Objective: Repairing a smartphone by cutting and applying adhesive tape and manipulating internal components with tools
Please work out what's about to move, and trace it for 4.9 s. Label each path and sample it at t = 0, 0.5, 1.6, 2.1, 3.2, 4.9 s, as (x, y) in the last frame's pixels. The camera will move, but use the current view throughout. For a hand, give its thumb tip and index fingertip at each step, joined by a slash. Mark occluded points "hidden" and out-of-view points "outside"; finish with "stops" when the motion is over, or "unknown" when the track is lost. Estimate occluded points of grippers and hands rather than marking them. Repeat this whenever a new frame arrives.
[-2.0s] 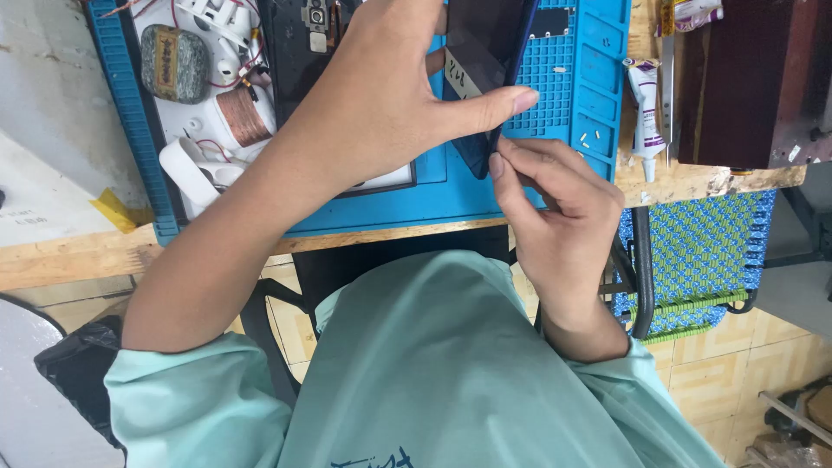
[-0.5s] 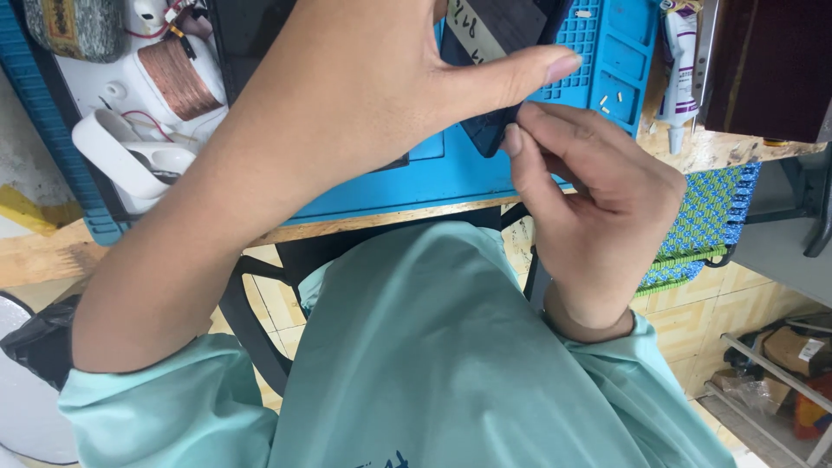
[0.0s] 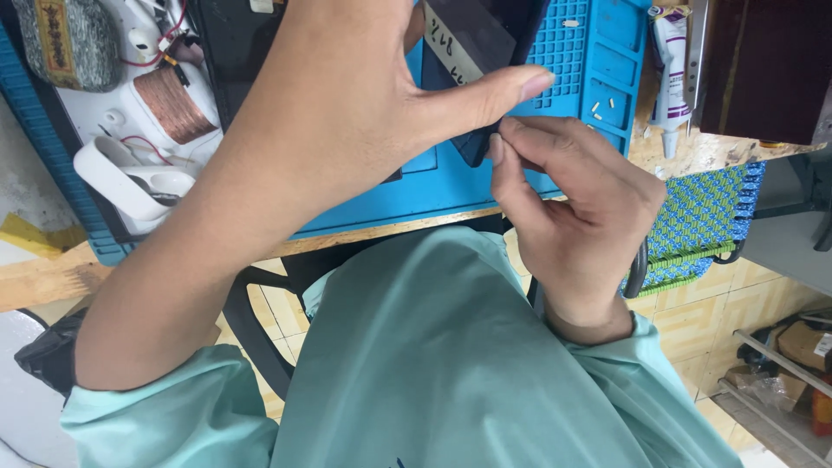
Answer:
blue smartphone with handwritten label: (481, 58) (479, 48) (478, 82) (471, 193) (457, 317) (505, 57)
left hand: (535, 70)/(446, 17) (527, 79)/outside (513, 182)/(526, 34) (508, 249)/(475, 307) (423, 415)/(394, 430) (554, 88)/outside
right hand: (500, 136)/(502, 130) (498, 135)/(501, 134) (489, 190)/(493, 143) (601, 193)/(589, 144) (589, 249)/(558, 203) (518, 151)/(528, 131)

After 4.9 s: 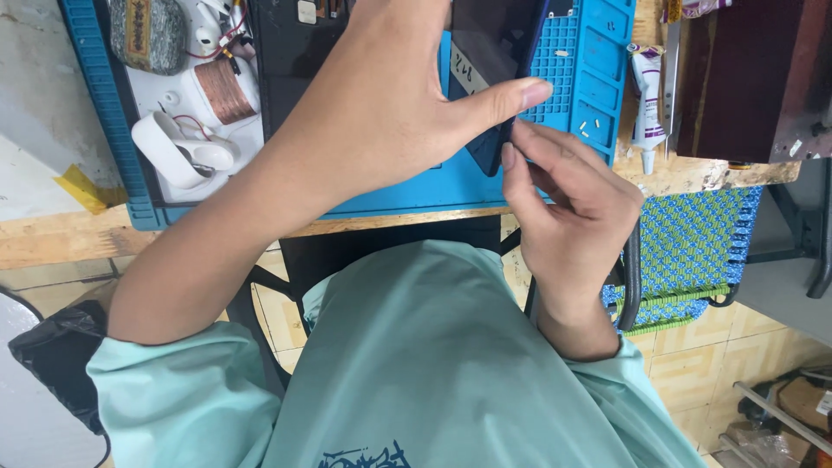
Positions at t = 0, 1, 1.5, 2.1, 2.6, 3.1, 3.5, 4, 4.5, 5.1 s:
blue smartphone with handwritten label: (497, 62) (506, 63) (498, 51) (531, 60) (537, 59) (547, 67) (561, 79) (580, 90) (598, 110) (563, 184)
right hand: (508, 148)/(516, 130) (521, 127)/(527, 105) (521, 95)/(536, 66) (544, 89)/(572, 62) (578, 66)/(626, 9) (606, 60)/(624, 32) (619, 60)/(639, 54) (646, 103)/(662, 86) (647, 123)/(661, 123) (636, 268)/(651, 260)

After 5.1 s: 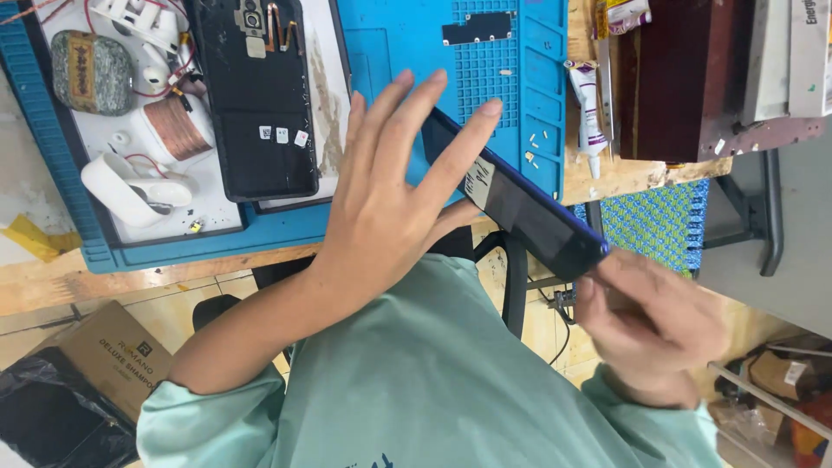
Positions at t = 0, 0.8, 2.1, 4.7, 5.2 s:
blue smartphone with handwritten label: (514, 198) (479, 255) (466, 212) (430, 181) (430, 181)
left hand: (478, 195)/(493, 114) (450, 213)/(426, 119) (429, 169)/(465, 166) unknown
right hand: (588, 271)/(600, 262) (500, 326)/(525, 308) (516, 299)/(526, 269) unknown

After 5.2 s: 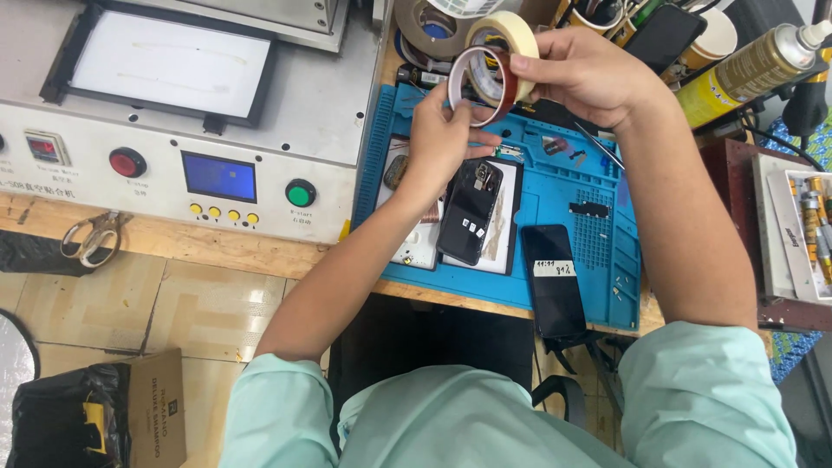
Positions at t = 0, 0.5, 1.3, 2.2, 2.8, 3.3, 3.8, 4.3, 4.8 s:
amber tape roll: (481, 86) (506, 117) (560, 91) (590, 150) (576, 160) (589, 169) (591, 150) (602, 141) (574, 138)
cream masking tape roll: (504, 52) outside hidden (447, 40) stops
left hand: (466, 102)/(475, 83) (481, 79)/(514, 49) (534, 128)/(553, 79) (567, 181)/(585, 162) (561, 190)/(565, 190) (573, 195)/(571, 200) (570, 165)/(556, 128) (562, 141)/(551, 144) (551, 139)/(549, 119)
right hand: (515, 69)/(496, 72) (430, 17)/(456, 16) outside (621, 121)/(570, 109) (609, 142)/(575, 137) (610, 162)/(596, 160) (587, 188)/(585, 182) (567, 183)/(578, 178) (556, 182)/(559, 179)

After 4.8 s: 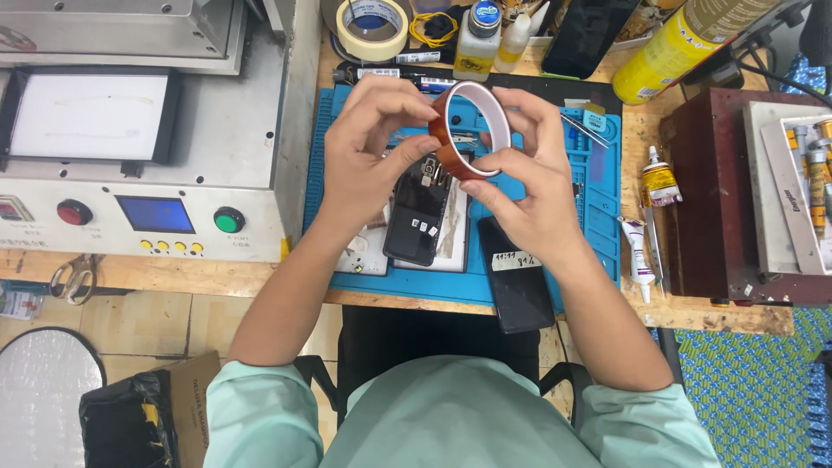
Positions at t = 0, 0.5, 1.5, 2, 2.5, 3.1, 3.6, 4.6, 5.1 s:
amber tape roll: (469, 130) (444, 131) (386, 111) (428, 150) (400, 148) (398, 149) (410, 161) hidden hidden
scissors with tan handles: hidden hidden hidden hidden hidden (563, 153) (512, 167) (594, 202) (575, 303)
left hand: (436, 137)/(431, 114) (398, 110)/(401, 116) (328, 65)/(332, 72) (396, 88)/(396, 98) (364, 95)/(373, 101) (385, 105)/(390, 90) (418, 117)/(413, 115) unknown
right hand: (464, 179)/(470, 174) (445, 179)/(448, 175) (433, 106)/(447, 40) unknown

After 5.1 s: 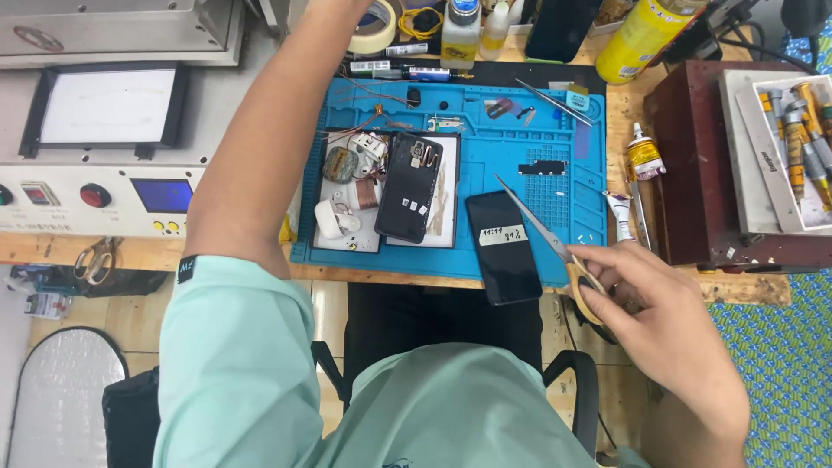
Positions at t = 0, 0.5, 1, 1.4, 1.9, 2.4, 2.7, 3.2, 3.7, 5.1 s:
scissors with tan handles: (563, 254) (601, 265) (516, 290) (535, 275) stops
small piece of amber tape: hidden hidden (514, 227) (528, 229) (519, 224) (522, 223) (527, 225) (529, 230) stops
right hand: (581, 291)/(567, 250) (570, 293)/(587, 267) (483, 336)/(520, 282) (506, 308)/(540, 268) (508, 302)/(545, 248) (507, 303)/(537, 251) (506, 310)/(529, 256) (511, 315)/(528, 262) (511, 322)/(526, 267) (518, 320)/(529, 266)

